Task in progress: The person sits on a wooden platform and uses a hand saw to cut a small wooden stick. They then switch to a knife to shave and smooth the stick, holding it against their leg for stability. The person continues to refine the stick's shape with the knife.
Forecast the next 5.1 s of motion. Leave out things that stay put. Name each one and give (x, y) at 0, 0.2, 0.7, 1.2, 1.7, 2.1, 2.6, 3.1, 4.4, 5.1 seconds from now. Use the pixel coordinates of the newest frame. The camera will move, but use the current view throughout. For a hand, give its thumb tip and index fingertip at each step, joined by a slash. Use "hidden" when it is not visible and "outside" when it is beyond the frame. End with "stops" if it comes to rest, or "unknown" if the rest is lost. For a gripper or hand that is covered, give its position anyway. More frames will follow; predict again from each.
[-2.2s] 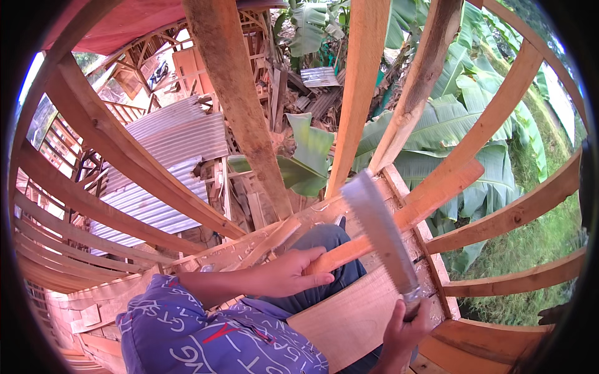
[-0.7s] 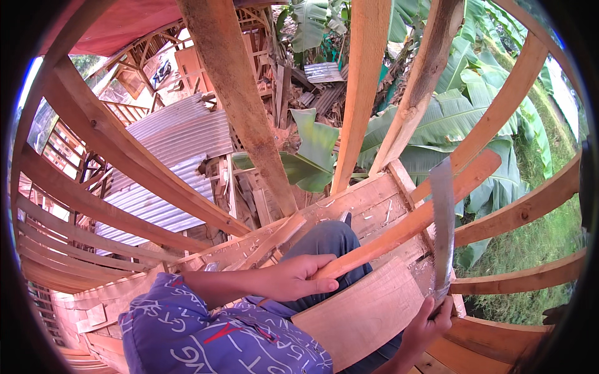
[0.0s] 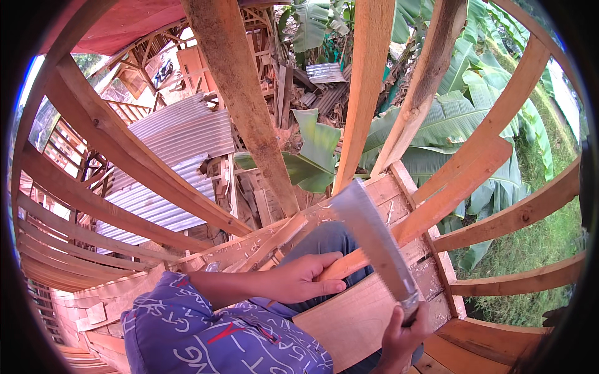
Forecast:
hand saw with wooden handle: (387, 257) (409, 254) (413, 254) (393, 260) (395, 262) (405, 258) (375, 259) (379, 249) (366, 266) (421, 239)
thin flat reddish wooden stick: (419, 220) (414, 206) (401, 187) (385, 167) (387, 171) (387, 175) (408, 224) (399, 231) (416, 235) (409, 236)
left hand: (343, 285)/(342, 278) (343, 277)/(342, 274) (333, 261)/(343, 258) (326, 254)/(335, 245) (329, 255)/(339, 238) (335, 254)/(340, 237) (347, 275)/(352, 275) (325, 279)/(330, 279) (334, 278)/(356, 277) (331, 275)/(352, 276)
right hand: (396, 307)/(409, 311) (409, 303)/(422, 307) (416, 303)/(423, 307) (406, 304)/(417, 303) (400, 306)/(408, 310) (406, 303)/(409, 302) (387, 302)/(396, 315) (392, 290)/(407, 303) (403, 295)/(418, 306) (424, 280)/(437, 293)

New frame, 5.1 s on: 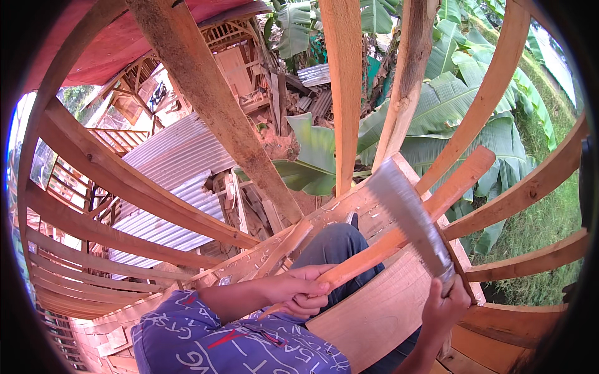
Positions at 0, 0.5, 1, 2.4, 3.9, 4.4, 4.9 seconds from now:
hand saw with wooden handle: (421, 234) (430, 221) (362, 256) (370, 256) (426, 227) (445, 213) (370, 253)
thin flat reddish wooden stick: (404, 234) (402, 223) (402, 214) (401, 215) (399, 221) (396, 201) (390, 208)
left hand: (326, 282)/(351, 280) (323, 280)/(349, 271) (313, 280)/(337, 275) (311, 282)/(336, 272) (310, 279)/(340, 266) (324, 267)/(331, 260) (335, 260)/(336, 256)
right hand: (428, 276)/(444, 287) (437, 270)/(446, 285) (402, 289)/(420, 298) (408, 285)/(429, 287) (424, 276)/(441, 282) (444, 266)/(452, 281) (397, 293)/(415, 301)

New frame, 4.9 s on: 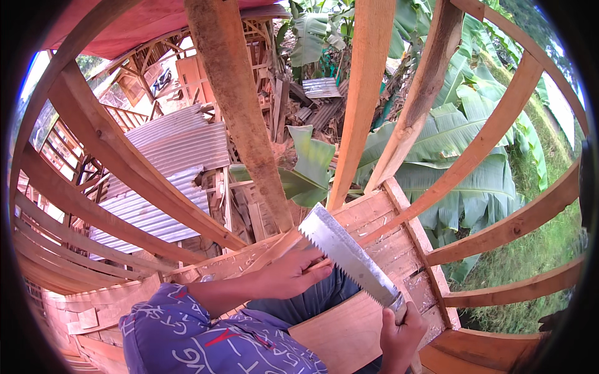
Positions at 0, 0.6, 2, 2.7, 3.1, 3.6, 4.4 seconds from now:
hand saw with wooden handle: (361, 267) (432, 249) (378, 273) (383, 271) (370, 271) (396, 258) (412, 243)
thin flat reddish wooden stick: (388, 226) (402, 249) (412, 243) (406, 241) (405, 244) (403, 242) (393, 233)
left hand: (330, 269)/(330, 265) (323, 292)/(317, 290) (331, 294)/(326, 276) (326, 295)/(322, 277) (330, 295)/(324, 280) (330, 294)/(325, 280) (326, 285)/(319, 268)
right hand: (384, 308)/(399, 318) (428, 297)/(438, 310) (391, 307)/(413, 318) (390, 307)/(417, 313) (396, 306)/(414, 310) (408, 299)/(423, 305) (420, 290)/(429, 299)

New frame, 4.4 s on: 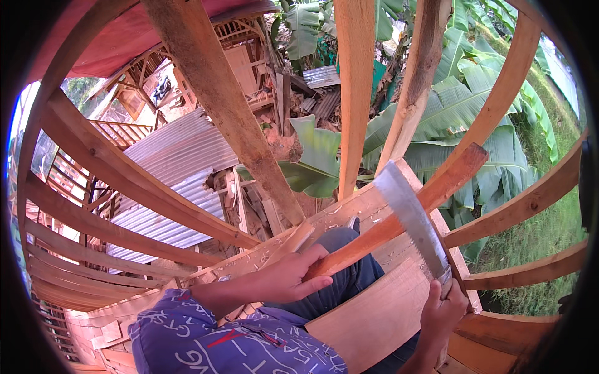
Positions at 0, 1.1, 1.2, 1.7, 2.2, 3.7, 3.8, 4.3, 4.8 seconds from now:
hand saw with wooden handle: (421, 230) (419, 234) (414, 236) (411, 236) (455, 223) (385, 254) (436, 229) (432, 235) (397, 248)
right hand: (431, 280)/(442, 288) (433, 282)/(444, 287) (440, 279)/(452, 284) (431, 282)/(447, 280) (453, 278)/(461, 287) (430, 281)/(439, 290) (441, 275)/(448, 283) (449, 271)/(460, 278) (440, 284)/(452, 286)

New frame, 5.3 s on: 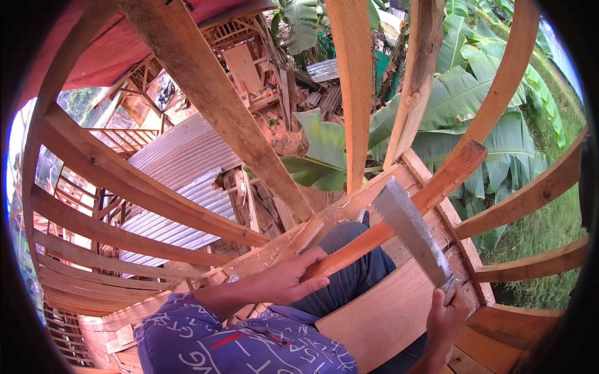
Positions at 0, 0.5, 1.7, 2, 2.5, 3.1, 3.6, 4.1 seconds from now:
hand saw with wooden handle: (421, 245) (436, 236) (399, 254) (415, 245) (426, 245) (455, 269) (414, 274) (394, 288)
thin flat reddish wooden stick: (402, 219) (402, 223) (407, 219) (410, 223) (385, 220) (379, 257) (428, 259) (422, 280)
left hand: (328, 283)/(325, 266) (331, 283)/(327, 267) (326, 285)/(324, 270) (326, 287)/(324, 271) (321, 269)/(315, 254) (328, 269)/(324, 260) (379, 302)/(365, 298) (349, 330)/(343, 318)
right hand: (440, 286)/(453, 290) (440, 282)/(455, 285) (440, 291)/(454, 299) (438, 290)/(449, 298) (445, 292)/(450, 305) (428, 313)/(419, 326) (395, 325)/(396, 326) (397, 325)/(397, 335)

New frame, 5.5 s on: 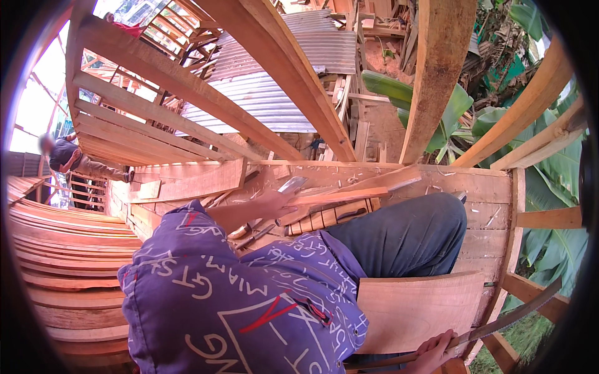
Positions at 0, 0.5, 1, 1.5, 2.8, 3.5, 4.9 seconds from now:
hand saw with wooden handle: (491, 327) (500, 325) (505, 330) (512, 338) (325, 191) hidden (319, 181)
thin flat reddish wooden stick: (332, 197) (298, 192) (286, 188) stops
left hand: (296, 208)/(290, 200) (266, 212)/(263, 198) (366, 216)/(366, 200) (416, 294)/(426, 274) (256, 207)/(252, 199) (300, 206)/(306, 184) (286, 218)/(291, 200)
right hand: (450, 331)/(444, 336) (453, 335)/(448, 334) (513, 367)/(502, 367) unknown

